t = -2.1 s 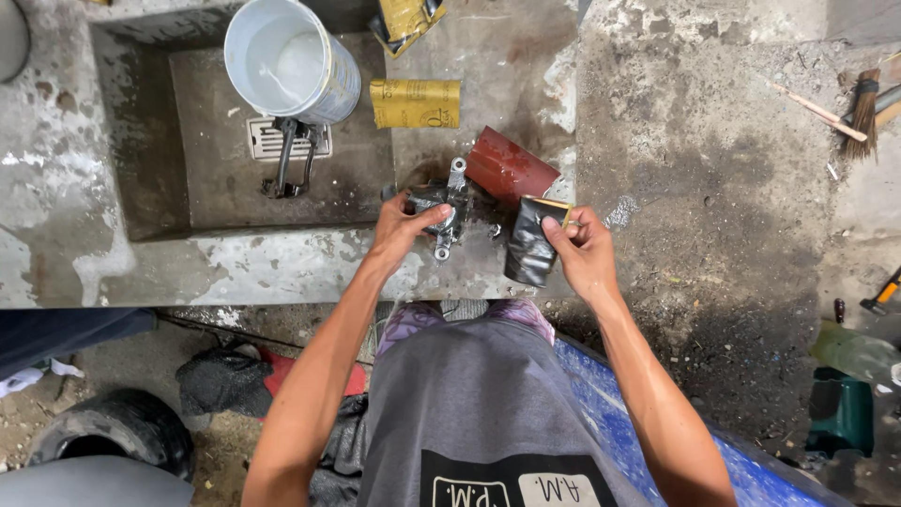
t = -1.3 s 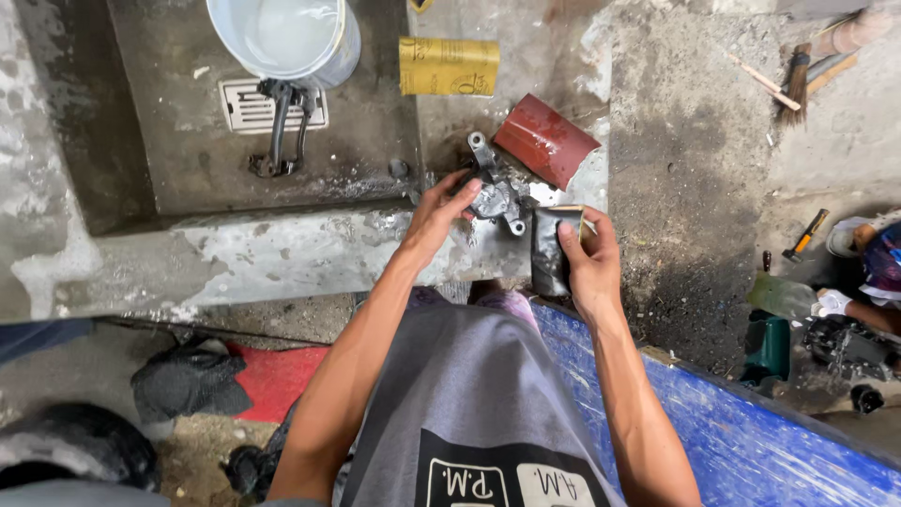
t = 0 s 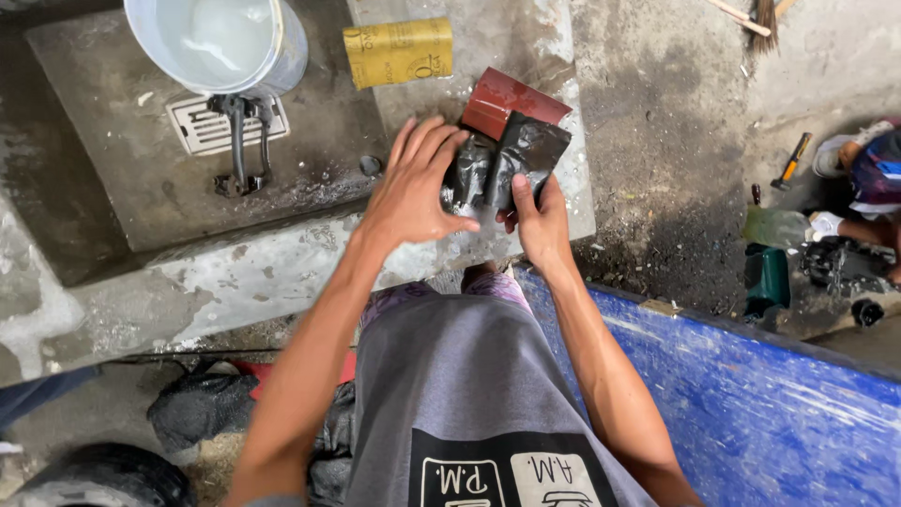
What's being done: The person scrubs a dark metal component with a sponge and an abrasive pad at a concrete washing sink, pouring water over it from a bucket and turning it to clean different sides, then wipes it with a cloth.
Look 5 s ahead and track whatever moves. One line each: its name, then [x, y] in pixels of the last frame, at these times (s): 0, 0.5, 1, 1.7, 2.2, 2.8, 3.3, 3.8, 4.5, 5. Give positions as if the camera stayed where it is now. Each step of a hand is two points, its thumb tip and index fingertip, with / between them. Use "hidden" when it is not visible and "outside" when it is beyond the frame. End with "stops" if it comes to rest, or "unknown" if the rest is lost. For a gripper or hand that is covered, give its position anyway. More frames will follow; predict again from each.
dark metal component: [472, 175] [475, 184] [469, 165] [487, 164] [485, 162] [486, 165] [478, 155] [471, 149] [485, 162] [481, 172]
black abrasive sheet with yellow backing: [527, 163] [517, 154] [506, 123] [523, 120] [518, 118] [520, 134] [503, 109] [555, 95] [532, 113] [494, 114]
left hand: [470, 214]/[454, 129] [464, 199]/[481, 143] [484, 188]/[474, 135] [497, 189]/[476, 120] [495, 185]/[472, 113] [498, 173]/[471, 117] [498, 178]/[463, 111] [499, 175]/[451, 111] [489, 189]/[471, 118] [488, 185]/[465, 127]
right hand: [518, 178]/[515, 180] [509, 155]/[528, 163] [500, 141]/[531, 149] [510, 142]/[547, 134] [504, 143]/[540, 132] [512, 147]/[538, 159] [506, 126]/[539, 108] [541, 96]/[569, 69] [533, 145]/[527, 123] [493, 134]/[515, 103]

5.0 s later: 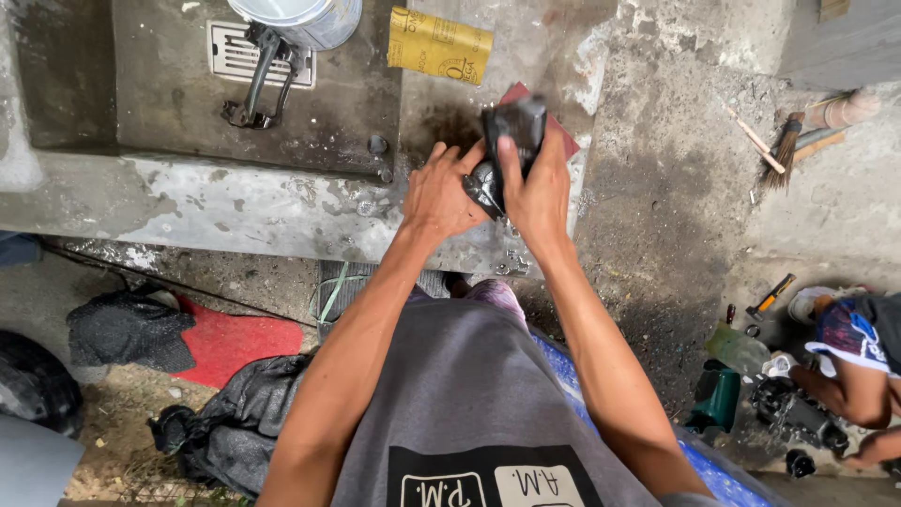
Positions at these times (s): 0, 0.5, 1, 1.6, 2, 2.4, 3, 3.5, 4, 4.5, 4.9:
dark metal component: [483, 187] [478, 182] [484, 190] [478, 175] [472, 172] [462, 174] [478, 170] [483, 173] [488, 180] stops
black abrasive sheet with yellow backing: [514, 132] [498, 141] [509, 155] [522, 136] [503, 145] [491, 139] [514, 131] [550, 102] [495, 110] [505, 121] [503, 120]
left hand: [486, 202]/[483, 138] [495, 198]/[480, 140] [492, 194]/[476, 146] [488, 193]/[474, 135] [483, 179]/[466, 111] [476, 187]/[465, 124] [484, 193]/[469, 122] [484, 201]/[474, 125] [479, 211]/[465, 128] stops
right hand: [506, 151]/[538, 130] [490, 140]/[520, 104] [496, 147]/[524, 114] [506, 156]/[540, 136] [505, 88]/[535, 79] [496, 139]/[525, 123] [509, 137]/[537, 122] [523, 113]/[527, 107] [495, 127]/[515, 95] [505, 129]/[522, 94] [507, 135]/[527, 101]

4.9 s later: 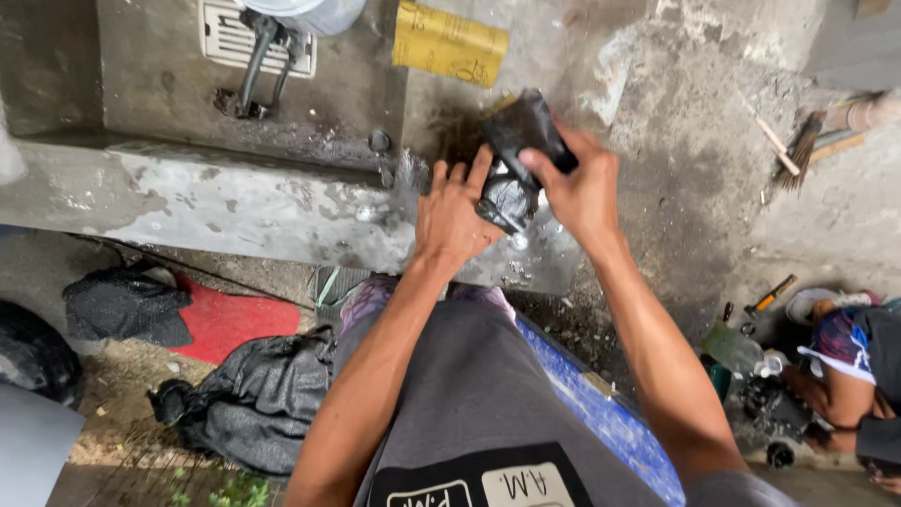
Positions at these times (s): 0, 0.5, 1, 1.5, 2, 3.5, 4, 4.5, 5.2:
black abrasive sheet with yellow backing: [524, 134] [509, 128] [510, 145] [517, 126] [529, 133] [518, 120] [522, 110] [519, 116] [533, 107]
left hand: [494, 233]/[484, 142] [494, 225]/[475, 143] [491, 226]/[476, 166] [495, 230]/[477, 156] [498, 226]/[477, 148] [500, 214]/[473, 150] [498, 225]/[476, 145] stops
right hand: [527, 152]/[553, 114] [519, 143]/[531, 102] [524, 150]/[527, 117] [538, 133]/[552, 108] [533, 133]/[555, 104] [530, 136]/[538, 106] [540, 127]/[553, 104] [552, 131]/[564, 110] [548, 123]/[558, 106]

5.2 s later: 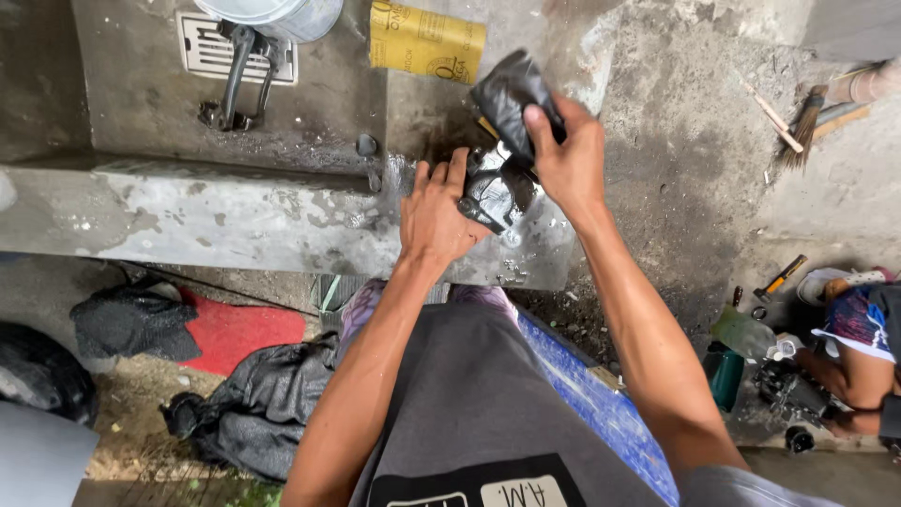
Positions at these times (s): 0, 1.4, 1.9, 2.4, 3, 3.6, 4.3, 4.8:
dark metal component: [491, 194] [487, 205] [485, 209] [476, 203] [469, 166] [478, 169] [465, 195] [475, 204]
black abrasive sheet with yellow backing: [515, 101] [464, 154] [514, 154] [514, 176] [520, 169] [548, 155] [552, 183] [543, 171]
left hand: [485, 225]/[459, 146] [487, 226]/[463, 174] [485, 225]/[460, 150] [479, 221]/[455, 143] [470, 203]/[454, 133] [479, 189]/[458, 152] [472, 201]/[442, 185] [483, 224]/[482, 168]
right hand: [531, 117]/[541, 99] [502, 160]/[499, 125] [520, 169]/[534, 148] [515, 169]/[531, 148] [518, 171]/[521, 156] [544, 162]/[525, 152] [549, 175]/[536, 181] [522, 181]/[539, 188]

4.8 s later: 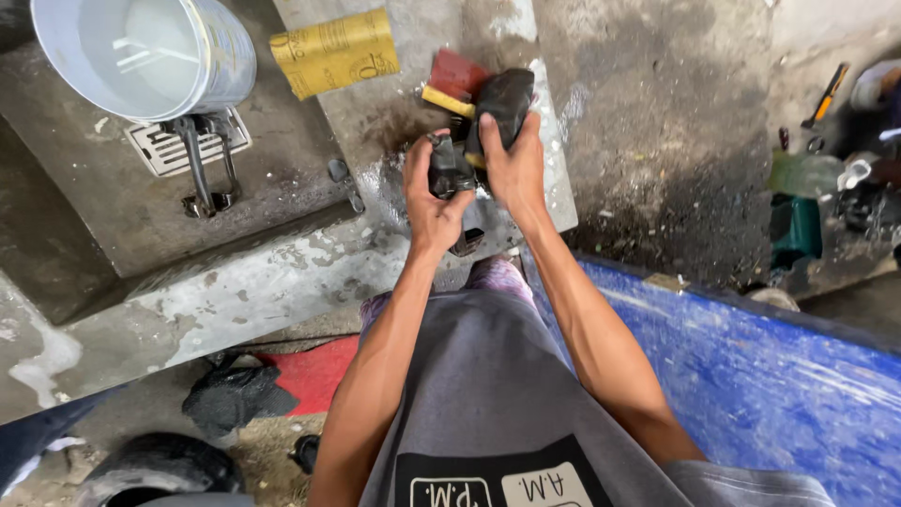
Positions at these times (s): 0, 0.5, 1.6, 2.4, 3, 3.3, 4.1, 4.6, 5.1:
dark metal component: [450, 172] [449, 178] [441, 180] [438, 180] [447, 170] [448, 175] [441, 180] stops
black abrasive sheet with yellow backing: [501, 110] [501, 109] [468, 135] [472, 147] [496, 143] [467, 123] [487, 163] [473, 155] [506, 150]
left hand: [467, 188]/[441, 136] [466, 200]/[444, 145] [458, 206]/[434, 143] [456, 208]/[432, 142] [452, 203]/[435, 140] [457, 201]/[435, 140] [445, 208]/[433, 140] stops
right hand: [485, 129]/[507, 127] [486, 134]/[506, 124] [471, 153]/[489, 119] [464, 156]/[489, 139] [480, 155]/[504, 141] [484, 150]/[504, 118] [514, 188]/[510, 152] [499, 202]/[498, 156] [497, 167]/[511, 135]

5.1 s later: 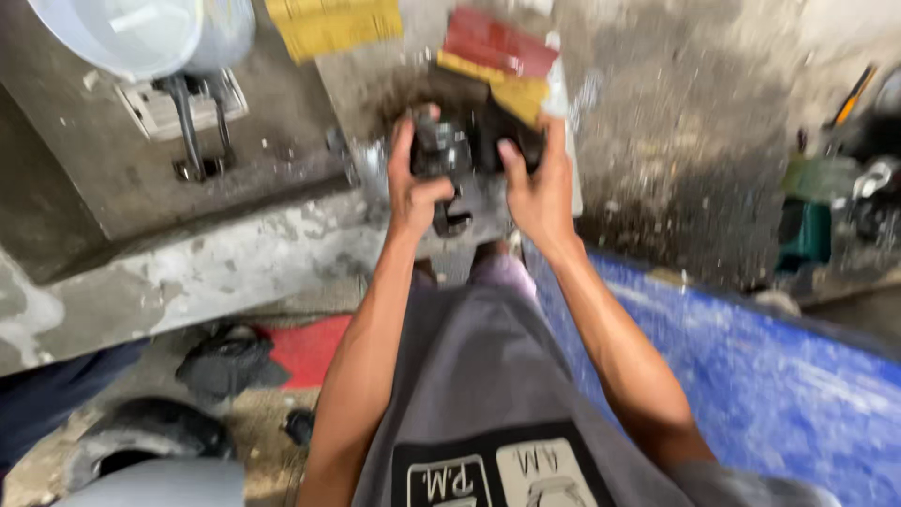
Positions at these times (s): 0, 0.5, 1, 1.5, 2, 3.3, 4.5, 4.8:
dark metal component: [442, 158] [446, 145] [442, 146] [442, 153] [434, 152] [432, 149] [454, 129] [454, 128]
black abrasive sheet with yellow backing: [510, 127] [493, 86] [486, 113] [479, 84] [457, 105] [479, 132] [511, 166] [569, 174]
left hand: [446, 187]/[436, 116] [455, 178]/[439, 111] [461, 173]/[441, 110] [457, 171]/[437, 105] [449, 178]/[434, 116] [448, 162]/[430, 109] [483, 127]/[434, 91] [480, 123]/[429, 91]
right hand: [500, 145]/[516, 111] [494, 104]/[513, 92] [492, 89]/[527, 53] [485, 88]/[516, 51] [466, 111]/[489, 99] [482, 143]/[495, 133] [520, 187]/[528, 188] [536, 189]/[560, 189]

